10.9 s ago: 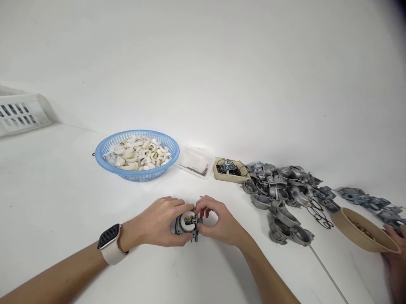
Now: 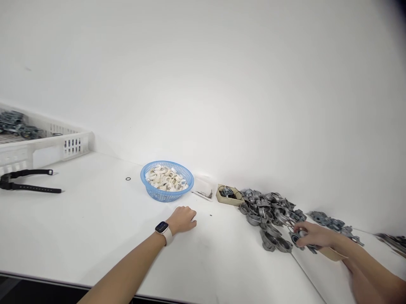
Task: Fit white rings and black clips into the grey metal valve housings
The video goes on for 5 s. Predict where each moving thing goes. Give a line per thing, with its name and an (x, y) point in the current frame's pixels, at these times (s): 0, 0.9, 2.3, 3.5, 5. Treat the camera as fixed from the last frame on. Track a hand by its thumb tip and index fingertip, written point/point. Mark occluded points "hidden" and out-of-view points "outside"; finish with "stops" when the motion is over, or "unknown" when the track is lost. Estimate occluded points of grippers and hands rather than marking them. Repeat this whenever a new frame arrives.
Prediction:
grey metal valve housing with white ring: (302, 240) (227, 222) (219, 226) (221, 223) (228, 210)
right hand: (301, 242)/(294, 233) (223, 225)/(224, 218) (233, 210)/(231, 215) (223, 231)/(213, 213) (232, 220)/(222, 206)

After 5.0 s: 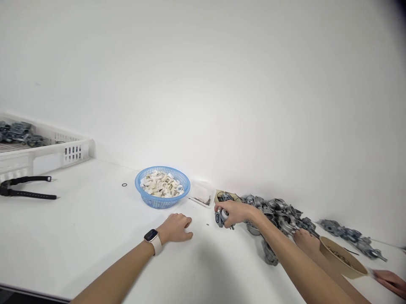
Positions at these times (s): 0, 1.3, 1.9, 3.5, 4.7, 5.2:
grey metal valve housing with white ring: (223, 217) hidden hidden hidden (319, 268) (317, 274)

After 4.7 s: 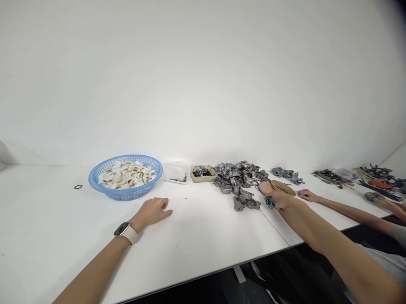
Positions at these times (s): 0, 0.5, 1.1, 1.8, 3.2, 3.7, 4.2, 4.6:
tiny dark metal pin: (186, 198) (186, 198) hidden hidden (180, 202) (179, 204) hidden hidden
left hand: (170, 210)/(162, 210) (170, 210)/(163, 210) (168, 205)/(163, 209) (176, 206)/(176, 202) (180, 204)/(182, 202) (180, 204)/(180, 206) (181, 208)/(184, 201) (181, 207)/(184, 200)
right hand: (276, 200)/(269, 195) (273, 193)/(266, 189) (190, 197)/(183, 198) (181, 198)/(181, 204) (182, 202)/(181, 205) (180, 202)/(181, 207) (188, 192)/(189, 196) (186, 194)/(187, 201)

